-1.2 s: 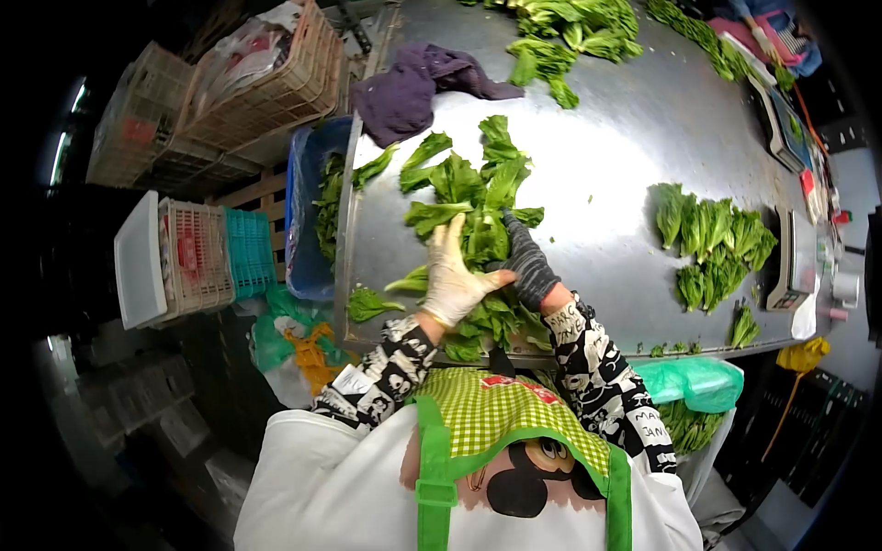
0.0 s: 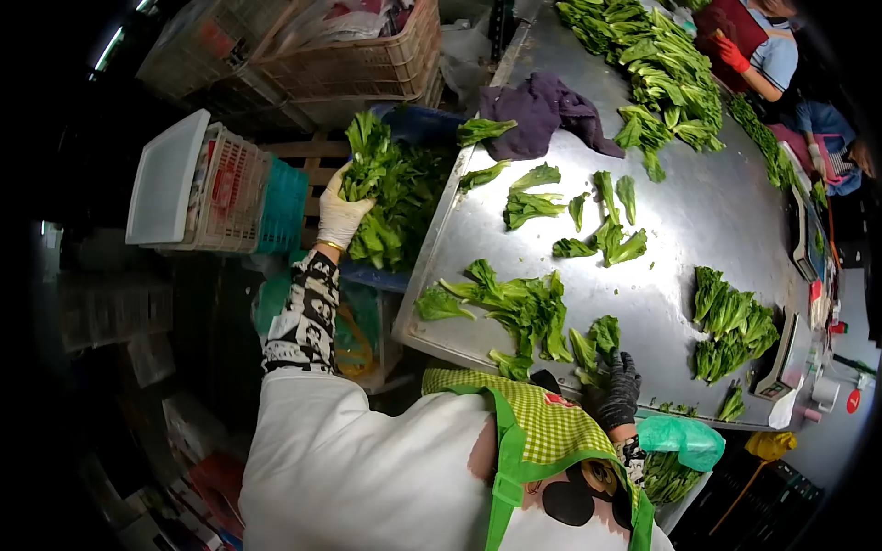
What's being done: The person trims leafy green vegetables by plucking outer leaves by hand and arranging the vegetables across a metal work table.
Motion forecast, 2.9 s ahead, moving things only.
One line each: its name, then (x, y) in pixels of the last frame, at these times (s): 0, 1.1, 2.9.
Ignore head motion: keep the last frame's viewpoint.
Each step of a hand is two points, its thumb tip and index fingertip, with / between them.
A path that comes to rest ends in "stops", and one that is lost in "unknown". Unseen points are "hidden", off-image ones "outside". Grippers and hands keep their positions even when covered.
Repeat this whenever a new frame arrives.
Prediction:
large bunch of loose green leaves: (383, 176) (429, 180) (429, 180)
pile of trimmed green leaves: (526, 309) (519, 257) hidden
small handful of green leaves: (611, 237) (611, 237) (568, 218)
left hand: (377, 196)/(358, 162) (519, 291)/(528, 256) (564, 242)/(558, 214)
right hand: (588, 388)/(616, 351) (522, 315)/(511, 285) (519, 246)/(523, 231)

